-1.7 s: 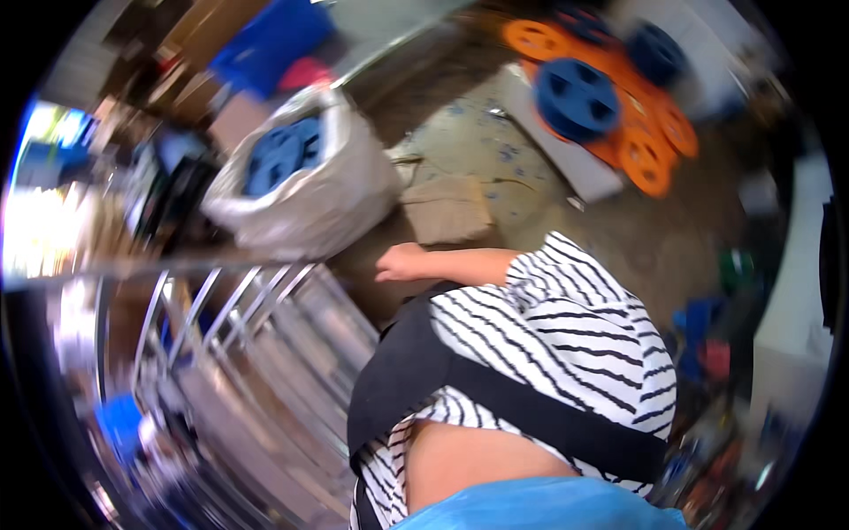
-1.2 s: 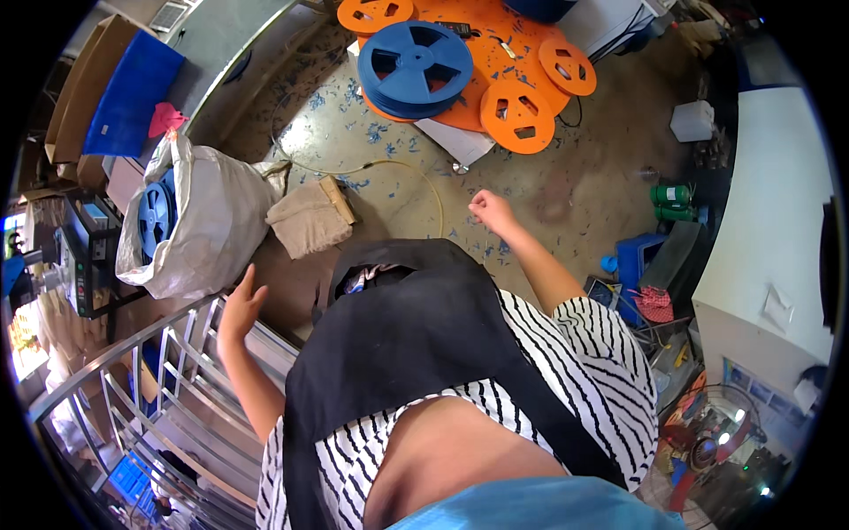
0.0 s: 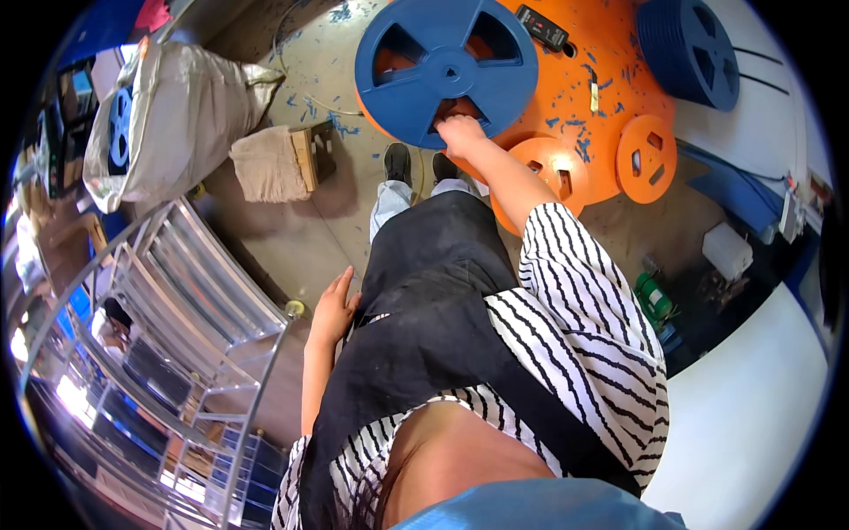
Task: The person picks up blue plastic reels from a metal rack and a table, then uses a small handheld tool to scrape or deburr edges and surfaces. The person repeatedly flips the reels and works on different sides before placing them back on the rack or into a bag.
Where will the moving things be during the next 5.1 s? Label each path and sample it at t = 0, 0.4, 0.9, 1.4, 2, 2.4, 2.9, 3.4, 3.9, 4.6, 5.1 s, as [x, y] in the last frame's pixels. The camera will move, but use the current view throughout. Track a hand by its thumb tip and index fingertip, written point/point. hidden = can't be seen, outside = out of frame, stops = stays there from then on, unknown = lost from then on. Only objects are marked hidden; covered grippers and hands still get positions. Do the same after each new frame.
stack of blue plastic reels: [448, 72] [452, 70] [456, 75] [442, 77] [416, 133] [358, 251] [333, 299] [344, 288] [346, 247] [350, 253] [376, 232]
left hand: [358, 295]/[350, 267] [373, 314]/[360, 287] [459, 209]/[463, 170] [458, 164]/[451, 138] [462, 217]/[454, 178] [359, 282]/[338, 276] [335, 323]/[324, 319] [340, 307]/[329, 302] [314, 279]/[314, 264] [265, 351]/[272, 315] [262, 341]/[272, 304]
right hand: [451, 150]/[442, 127] [453, 147]/[448, 130] [499, 155]/[484, 154] [487, 138]/[473, 135] [478, 172]/[473, 163] [421, 301]/[412, 229] [369, 365]/[347, 305] [366, 369]/[351, 328] [379, 309]/[374, 294] [371, 315]/[374, 304] [418, 298]/[421, 290]

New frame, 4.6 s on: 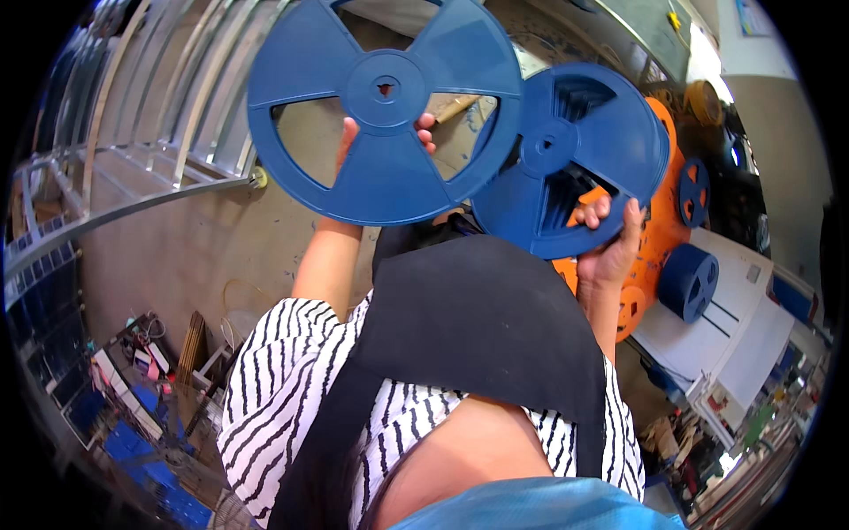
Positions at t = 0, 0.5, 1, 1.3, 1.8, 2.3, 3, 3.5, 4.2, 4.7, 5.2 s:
stack of blue plastic reels: [564, 156] [571, 167] [579, 163] [581, 159] [580, 159] [573, 151] [547, 98] [486, 83] [451, 48] outside outside
small bunch of blue plastic reels: [385, 93] [394, 84] [342, 87] [338, 89] [360, 87] [417, 94] [471, 113] [287, 106] [221, 106] [284, 37] [281, 37]
left hand: [345, 117]/[416, 103] [351, 106]/[428, 98] [290, 120]/[360, 85] [292, 124]/[357, 84] [344, 117]/[387, 92] [440, 126]/[427, 93] [472, 126]/[443, 84] [282, 136]/[329, 99] [211, 155]/[260, 88] [325, 55]/[326, 34] [325, 61]/[323, 42]
right hand: [637, 200]/[616, 199] [640, 222]/[626, 222] [652, 246]/[642, 222] [658, 244]/[647, 230] [658, 233]/[644, 192] [650, 221]/[635, 179] [580, 111]/[586, 83] [554, 76]/[557, 73] [527, 44]/[529, 31] [391, 5]/outside [370, 17]/outside

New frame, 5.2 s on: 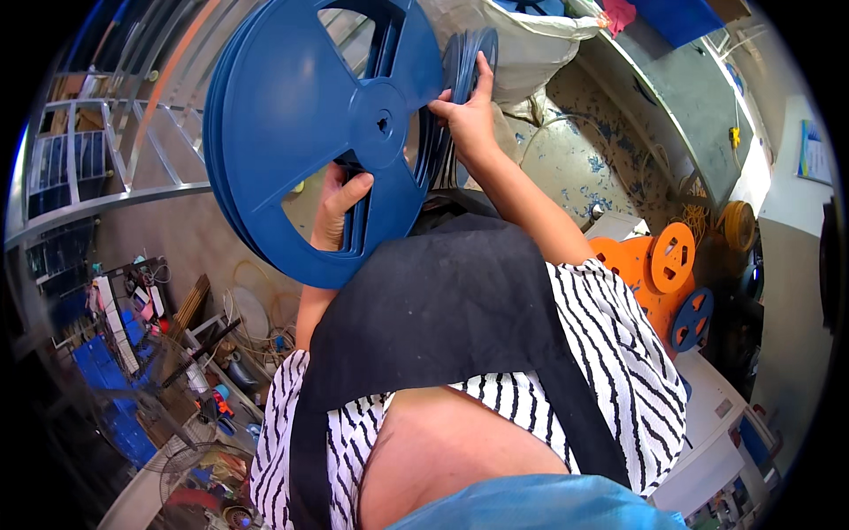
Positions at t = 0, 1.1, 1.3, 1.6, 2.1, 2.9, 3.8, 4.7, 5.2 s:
stack of blue plastic reels: [462, 90] [428, 64] [401, 67] [397, 70] [407, 60] outside outside outside outside
small bunch of blue plastic reels: [338, 130] [242, 166] [241, 160] [234, 162] [52, 148] hidden hidden hidden hidden
left hand: [368, 175]/[377, 137] [248, 182]/[269, 157] [252, 174]/[263, 150] [251, 173]/[257, 154] [70, 185]/[81, 113] unknown
right hand: [432, 105]/[480, 59] [554, 72]/[549, 87] [523, 61]/[522, 76] [498, 49]/[498, 51] [440, 26]/[479, 3] outside outside outside outside

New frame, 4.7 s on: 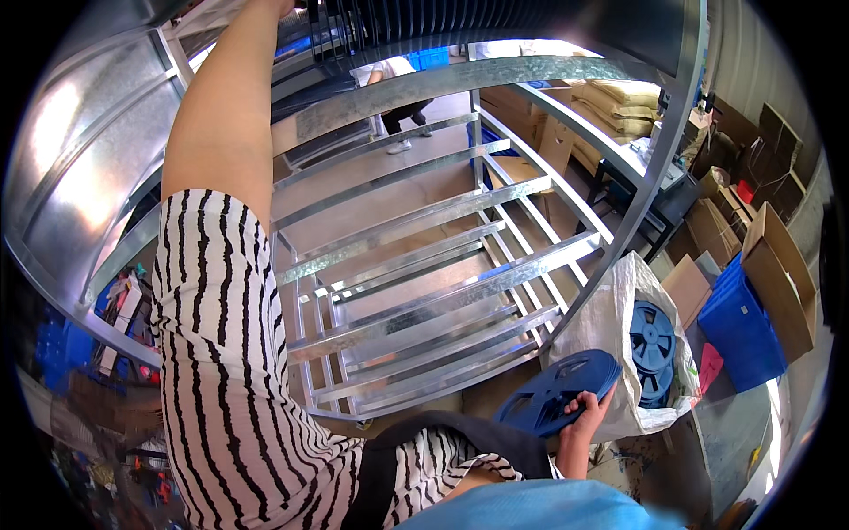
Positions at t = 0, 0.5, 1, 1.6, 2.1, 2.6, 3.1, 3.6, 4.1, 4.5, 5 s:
stack of blue plastic reels: [557, 394] [578, 378] [577, 373] [572, 393] [576, 401] [578, 403] [580, 386] [593, 423] [624, 441] [635, 430] [622, 387]
small bunch of blue plastic reels: hidden hidden hidden hidden hidden hidden hidden [523, 353] [540, 360] [503, 343] [471, 340]
right hand: [586, 393]/[615, 380] [610, 384]/[636, 365] [627, 410]/[640, 384] [608, 429]/[637, 384] [610, 437]/[639, 392] [616, 439]/[635, 404] [632, 430]/[635, 425] [641, 417]/[653, 403] [658, 477]/[654, 483] [663, 498]/[650, 508] [666, 449]/[655, 463]

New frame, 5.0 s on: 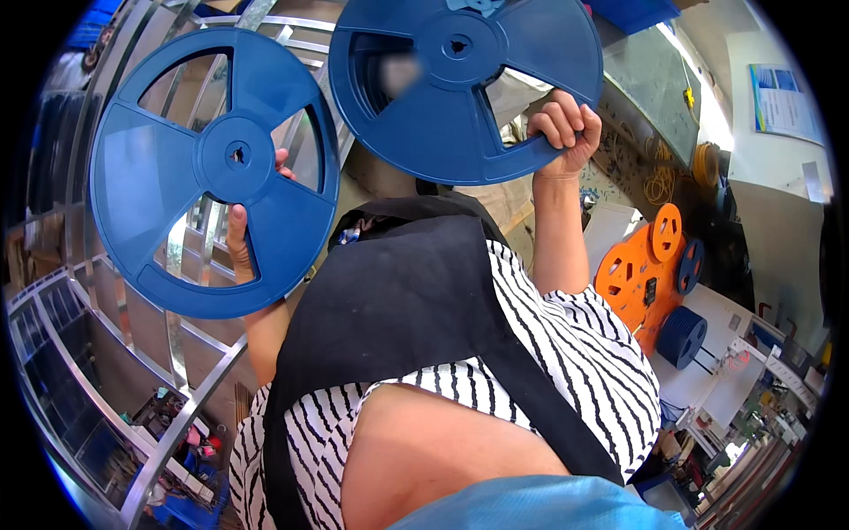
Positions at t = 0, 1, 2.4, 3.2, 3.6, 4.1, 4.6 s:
stack of blue plastic reels: [462, 56] [446, 96] [565, 118] [548, 91] [478, 107] [437, 101] [480, 81]
small bunch of blue plastic reels: [223, 166] [339, 93] [312, 105] [267, 127] [86, 271] hidden hidden
left hand: [237, 203]/[262, 151] [371, 116]/[384, 93] [289, 150]/[361, 113] [274, 180]/[323, 134] [169, 439]/[135, 292] unknown
right hand: [587, 103]/[584, 126] [496, 76]/[492, 45] [650, 186]/[639, 173] [642, 171]/[631, 163] [536, 78]/[531, 71] [477, 64]/[469, 60] [535, 68]/[541, 60]

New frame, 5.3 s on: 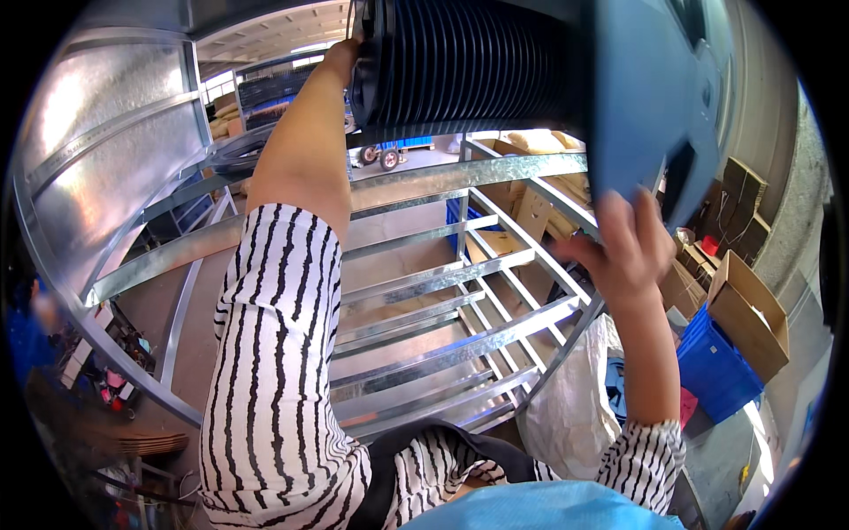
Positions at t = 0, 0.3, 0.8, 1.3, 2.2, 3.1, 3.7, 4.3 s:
stack of blue plastic reels: [657, 93] [569, 36] [561, 33] [570, 34] [614, 53] [768, 377] [751, 422] [731, 407]
small bunch of blue plastic reels: [241, 154] [241, 154] [241, 154] [288, 139] [367, 59] [383, 64] [395, 90] [388, 89]
left hand: [371, 31]/[376, 39] [384, 34]/[392, 37] [382, 44]/[385, 53] [249, 143]/[236, 150] [360, 28]/[359, 38] [346, 4]/[363, 18] [363, 2]/[365, 18] [371, 5]/[356, 26]
right hand: [561, 237]/[605, 182] [455, 67]/[395, 41] [411, 50]/[401, 42] [396, 48]/[398, 44] [478, 56]/[423, 17] [735, 305]/[791, 308] [733, 383]/[771, 382] [714, 383]/[754, 375]

